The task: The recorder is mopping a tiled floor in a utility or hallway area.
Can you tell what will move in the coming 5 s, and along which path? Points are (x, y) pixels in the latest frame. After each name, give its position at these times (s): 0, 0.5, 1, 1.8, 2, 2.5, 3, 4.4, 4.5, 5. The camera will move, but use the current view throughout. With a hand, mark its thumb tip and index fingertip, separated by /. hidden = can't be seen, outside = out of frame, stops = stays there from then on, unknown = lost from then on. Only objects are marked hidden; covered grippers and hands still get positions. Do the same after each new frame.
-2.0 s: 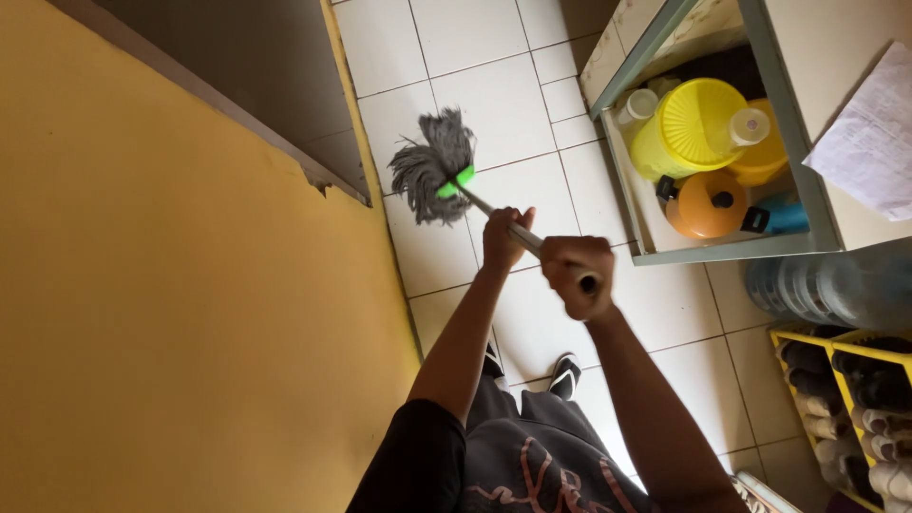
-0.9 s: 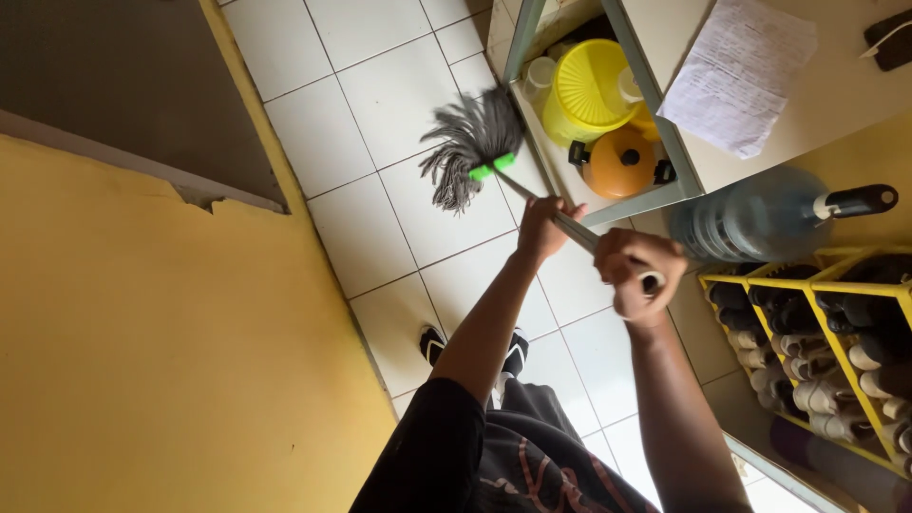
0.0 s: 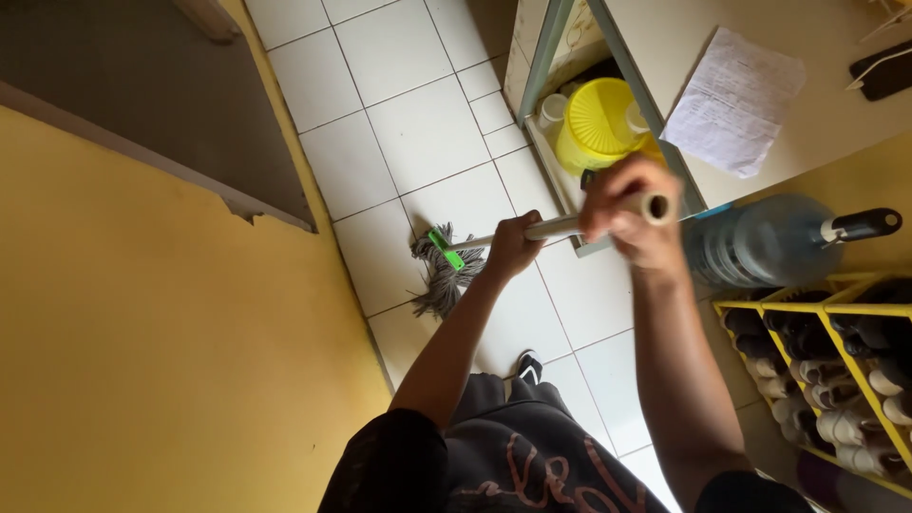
string mop with grey head and long handle: (484, 242) (533, 204) (552, 165) (422, 248) (394, 249) (397, 260) (399, 189) (424, 277) (419, 279) (442, 350)
left hand: (552, 232)/(542, 232) (577, 180)/(551, 197) (616, 160)/(577, 150) (494, 240)/(482, 261) (458, 246)/(447, 262) (450, 224)/(447, 248) (435, 186)/(411, 179) (464, 263)/(453, 268) (457, 267)/(449, 272) (481, 287)/(473, 302)
right hand: (611, 216)/(607, 205) (739, 16)/(717, 27) outside/(864, 150) (522, 239)/(532, 256) (480, 262)/(486, 281) (457, 228)/(477, 241) (426, 249)/(425, 248) (497, 316)/(499, 327) (488, 321)/(495, 332) (506, 280)/(529, 291)

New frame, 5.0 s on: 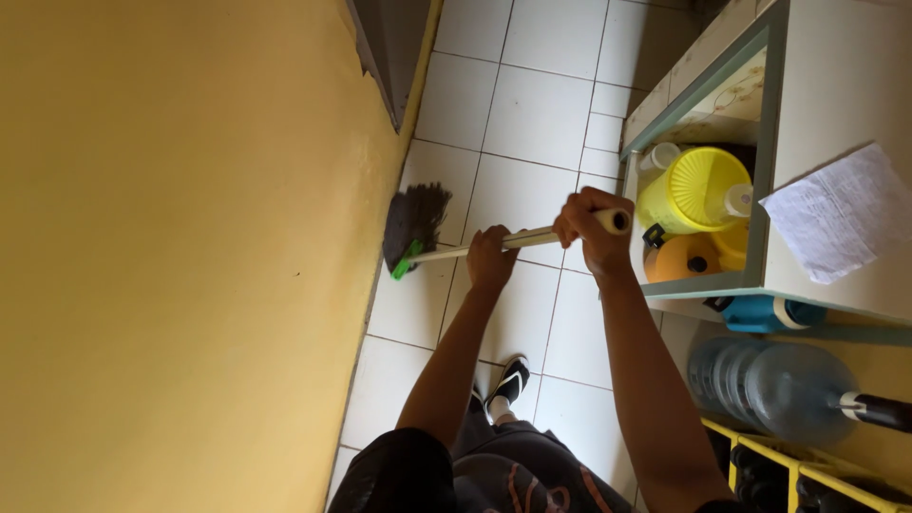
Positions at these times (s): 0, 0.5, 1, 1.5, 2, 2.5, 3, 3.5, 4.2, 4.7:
string mop with grey head and long handle: (463, 252) (440, 276) (454, 314) (515, 253) (557, 354) (498, 339) (481, 454) (469, 503) (545, 390) (565, 465)
left hand: (523, 233)/(507, 244) (487, 249)/(479, 263) (505, 268)/(498, 283) (554, 241)/(542, 257) (602, 314)/(600, 313) (537, 312)/(530, 323) (523, 383)/(519, 401) (497, 414)/(500, 435) (597, 346)/(582, 360) (612, 391)/(601, 402)
right hand: (568, 207)/(581, 228) (521, 224)/(528, 254) (553, 228)/(573, 262) (593, 275)/(602, 307) (737, 280)/(732, 301) (615, 381)/(625, 399) (614, 450)/(626, 466) (575, 480)/(595, 490) (665, 480)/(672, 476) (766, 427)/(748, 416)

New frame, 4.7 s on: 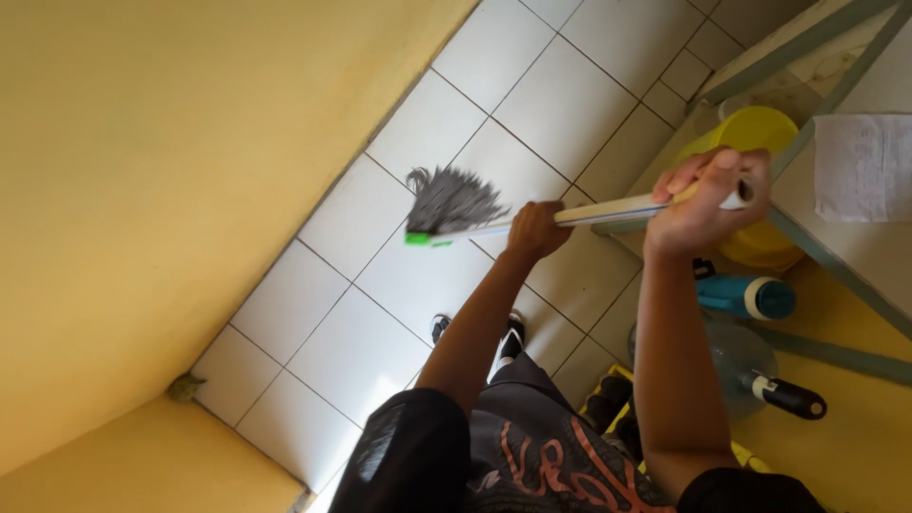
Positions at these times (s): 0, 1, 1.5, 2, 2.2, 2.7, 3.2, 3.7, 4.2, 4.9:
string mop with grey head and long handle: (504, 227) (447, 252) (363, 343) (302, 433) (298, 461) outside outside outside outside outside
left hand: (577, 213)/(560, 226) (510, 204)/(508, 224) (416, 270)/(424, 282) (334, 335)/(351, 347) (325, 361)/(340, 366) (298, 422)/(319, 425) (274, 472)/(294, 469) outside outside outside
right hand: (732, 153)/(713, 171) (588, 223)/(592, 235) (438, 263)/(461, 274) (278, 355)/(315, 354) (249, 387)/(283, 383) (206, 456)/(235, 453) outside outside outside outside

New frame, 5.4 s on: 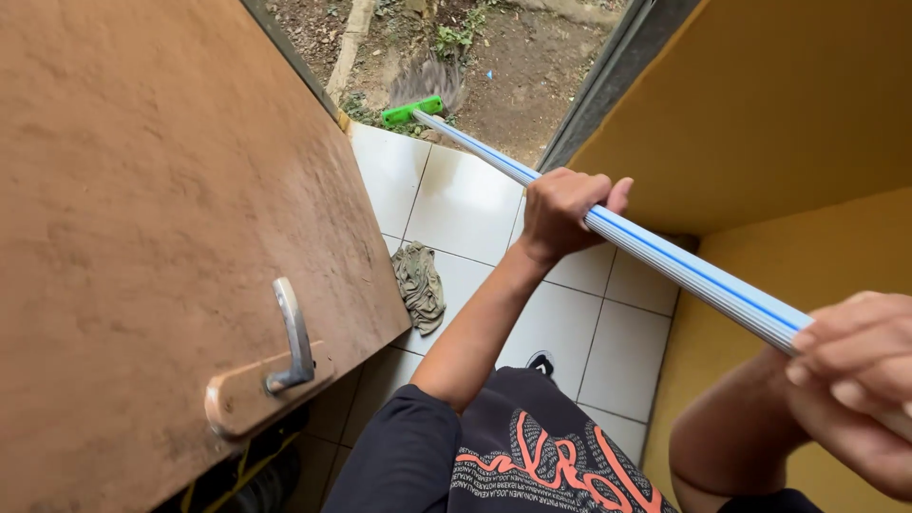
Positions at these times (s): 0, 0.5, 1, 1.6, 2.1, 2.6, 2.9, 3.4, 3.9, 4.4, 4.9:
string mop with grey head and long handle: (523, 175) (478, 232) (417, 156) (486, 182) (516, 260) (462, 199) (438, 189) (502, 235) (595, 283) (523, 257) (636, 311)
left hand: (624, 178)/(590, 209) (532, 220)/(521, 237) (469, 165)/(456, 187) (580, 168)/(552, 197) (563, 248)/(546, 263) (497, 213)/(482, 219) (472, 207)/(461, 210) (543, 237)/(532, 246) (642, 278)/(619, 295) (565, 255)/(553, 271) (673, 318)/(651, 330)
right hand: (781, 373)/(845, 384) (588, 263)/(588, 269) (482, 236)/(489, 244) (838, 284)/(812, 275) (617, 288)/(621, 297) (499, 267)/(508, 276) (465, 259)/(472, 265) (598, 286)/(604, 306) (741, 332)/(733, 348) (644, 311)/(641, 323) (729, 393)/(727, 413)

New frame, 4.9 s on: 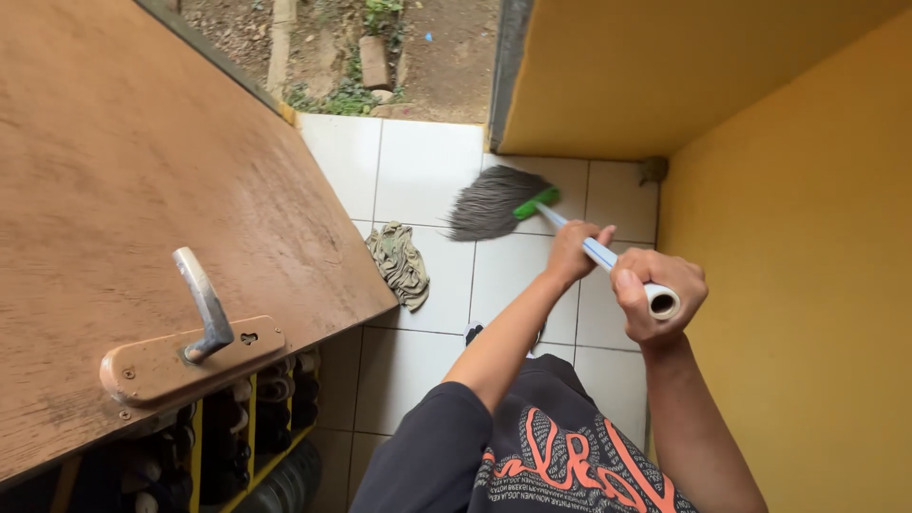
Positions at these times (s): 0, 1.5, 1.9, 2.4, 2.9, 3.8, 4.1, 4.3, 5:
string mop with grey head and long handle: (561, 224) (689, 351) (586, 348) (680, 393) (674, 445) (728, 471) outside outside outside
left hand: (614, 229)/(597, 247) (727, 348)/(707, 357) (620, 333)/(599, 344) (708, 383)/(682, 390) (717, 442)/(687, 443) (737, 454)/(710, 448) outside outside outside
right hand: (629, 270)/(635, 292) outside/(897, 495) (769, 441)/(753, 456) outside outside outside outside outside outside

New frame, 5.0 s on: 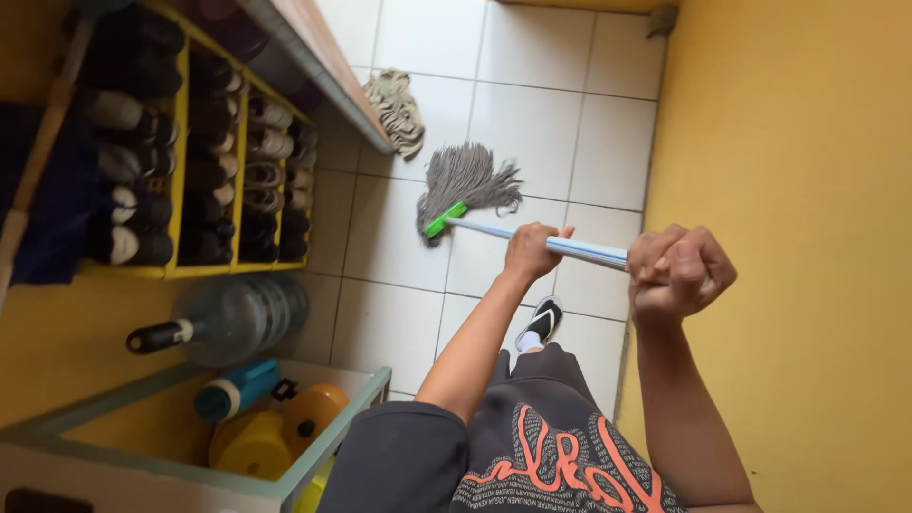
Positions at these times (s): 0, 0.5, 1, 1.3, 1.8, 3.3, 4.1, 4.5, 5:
string mop with grey head and long handle: (507, 235) (425, 269) (631, 295) (703, 342) (564, 353) (621, 436) (510, 451) (688, 509) outside
left hand: (572, 230)/(553, 248) (474, 255)/(465, 273) (663, 290)/(641, 305) (742, 350)/(709, 354) (624, 343)/(602, 352) (676, 437)/(645, 435) (556, 417)/(540, 425) (715, 470)/(686, 475) (717, 508)/(687, 506)
right hand: (679, 248)/(670, 271) (539, 306)/(534, 334) (728, 427)/(719, 449) (848, 500)/(823, 511) (762, 472)/(743, 485) outside outside outside outside

